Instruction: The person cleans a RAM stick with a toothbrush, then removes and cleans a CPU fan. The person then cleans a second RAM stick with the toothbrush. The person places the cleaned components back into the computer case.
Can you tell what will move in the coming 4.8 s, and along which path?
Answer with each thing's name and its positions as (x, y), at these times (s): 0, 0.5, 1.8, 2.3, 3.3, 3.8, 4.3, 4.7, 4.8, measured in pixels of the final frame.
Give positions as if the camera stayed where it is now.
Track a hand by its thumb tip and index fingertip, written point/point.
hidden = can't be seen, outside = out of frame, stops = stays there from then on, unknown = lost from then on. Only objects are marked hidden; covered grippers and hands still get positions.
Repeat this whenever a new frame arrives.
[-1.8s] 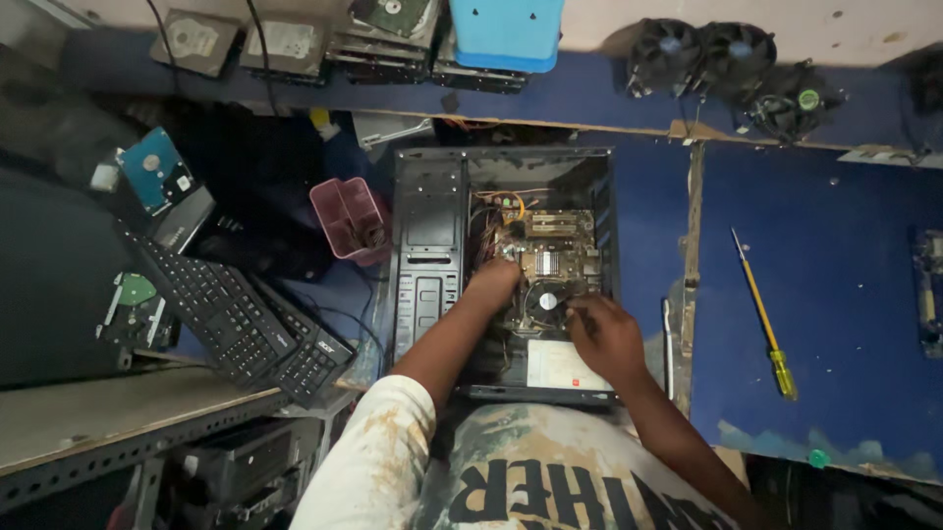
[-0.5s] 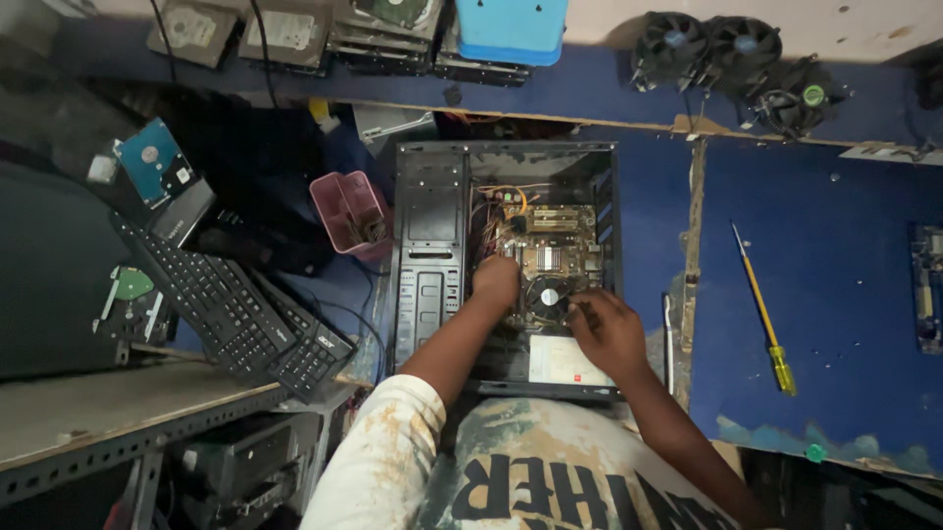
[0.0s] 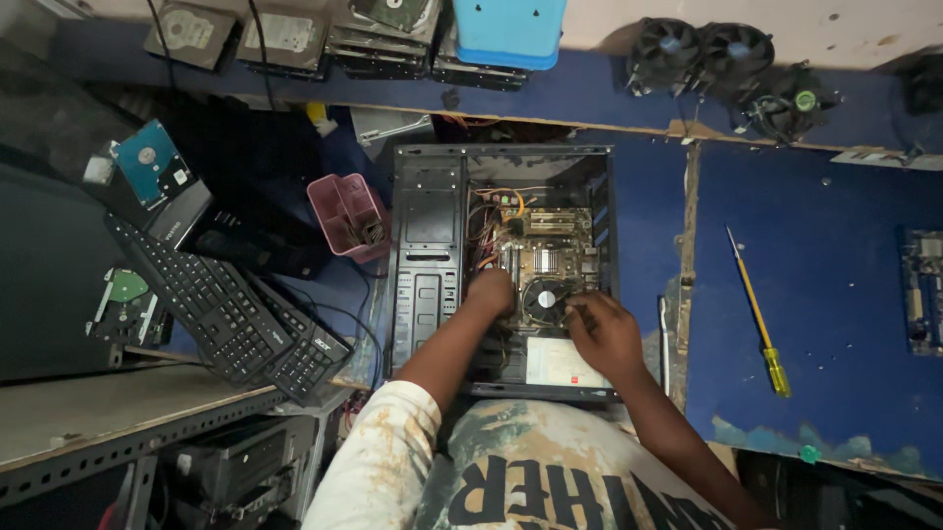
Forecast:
green RAM stick: hidden hidden hidden hidden hidden (499, 308) (540, 349) (576, 361) (580, 363)
left hand: (505, 294)/(502, 292) (504, 288)/(503, 286) (513, 254)/(506, 248) (514, 248)/(508, 245) (517, 253)/(509, 248) (475, 279)/(476, 261) (518, 327)/(518, 303) (535, 379)/(530, 356) (536, 385)/(531, 362)
right hand: (571, 313)/(571, 302) (570, 311)/(572, 300) (575, 312)/(575, 303) (576, 313)/(575, 304) (577, 310)/(578, 303) (571, 313)/(571, 304) (556, 383)/(548, 365) (615, 372)/(613, 352) (617, 372)/(622, 350)

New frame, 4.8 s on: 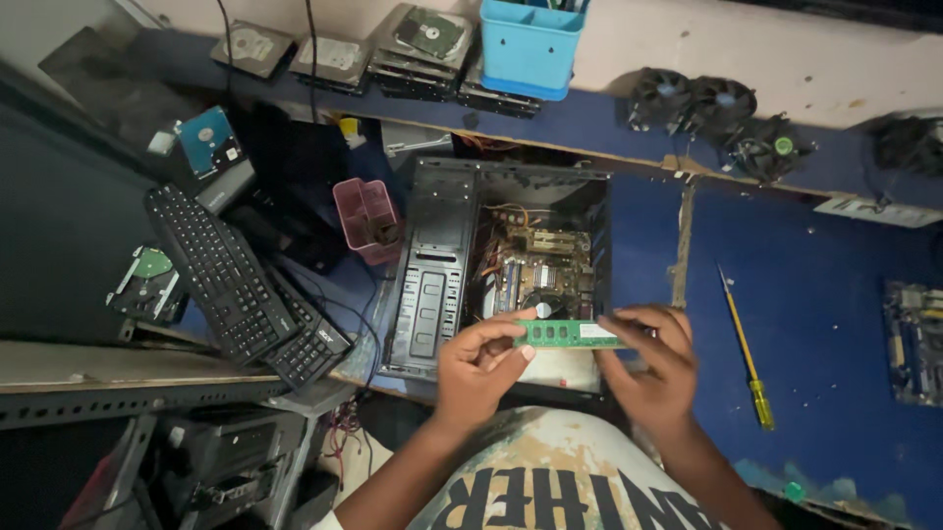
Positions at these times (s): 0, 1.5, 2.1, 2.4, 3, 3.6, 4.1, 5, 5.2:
green RAM stick: (567, 334) (562, 317) (558, 281) (554, 276) (557, 276) (550, 283) (555, 289) (554, 289) (546, 292)
white toothbrush: hidden (693, 338) (595, 325) (609, 315) (615, 298) (633, 293) (590, 330) (581, 337) (626, 302)
left hand: (526, 355)/(522, 332) (531, 314)/(554, 300) (523, 289)/(546, 268) (520, 284)/(542, 264) (509, 282)/(544, 264) (509, 290)/(536, 271) (512, 291)/(534, 276) stops
right hand: (601, 346)/(605, 320) (685, 342)/(681, 337) (596, 325)/(595, 317) (599, 313)/(601, 310) (600, 300)/(599, 298) (621, 298)/(621, 296) (595, 318)/(600, 320) (589, 326)/(591, 324) (620, 305)/(622, 303)

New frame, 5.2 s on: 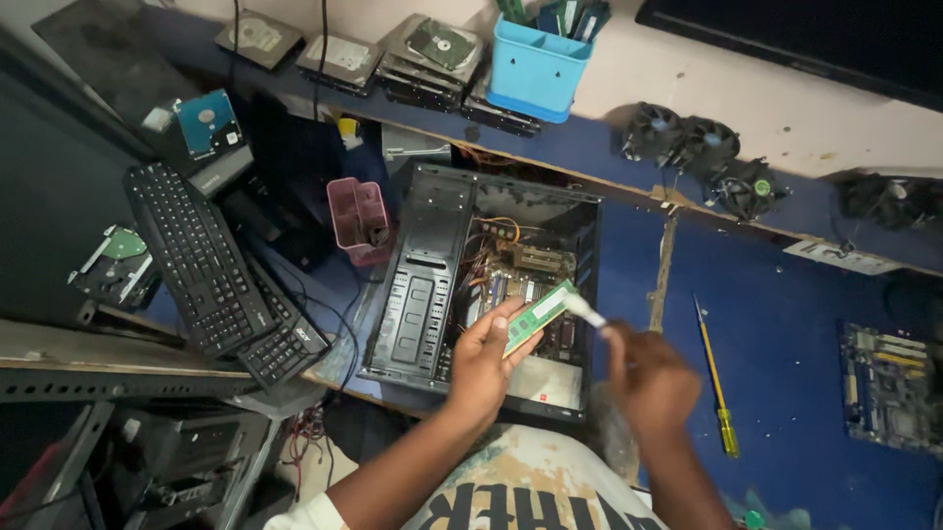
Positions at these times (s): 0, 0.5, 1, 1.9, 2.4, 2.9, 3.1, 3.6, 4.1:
green RAM stick: (536, 317) (534, 313) (539, 309) (533, 314) (526, 318) (526, 326) (519, 327) (520, 295) (525, 315)
white toothbrush: (611, 333) (624, 348) (565, 364) (578, 354) (591, 339) (573, 363) (562, 367) (613, 347) (570, 343)
left hand: (499, 315)/(522, 302) (496, 313)/(519, 298) (497, 314)/(520, 298) (491, 316)/(513, 303) (482, 320)/(508, 306) (479, 322)/(507, 313) (473, 324)/(504, 314) (487, 332)/(505, 311) (498, 335)/(500, 300)
right hand: (608, 334)/(609, 333) (631, 348)/(626, 341) (565, 365)/(567, 359) (577, 347)/(581, 341) (587, 337)/(589, 337) (571, 358)/(572, 349) (563, 361)/(567, 356) (618, 346)/(597, 348) (565, 342)/(571, 339)

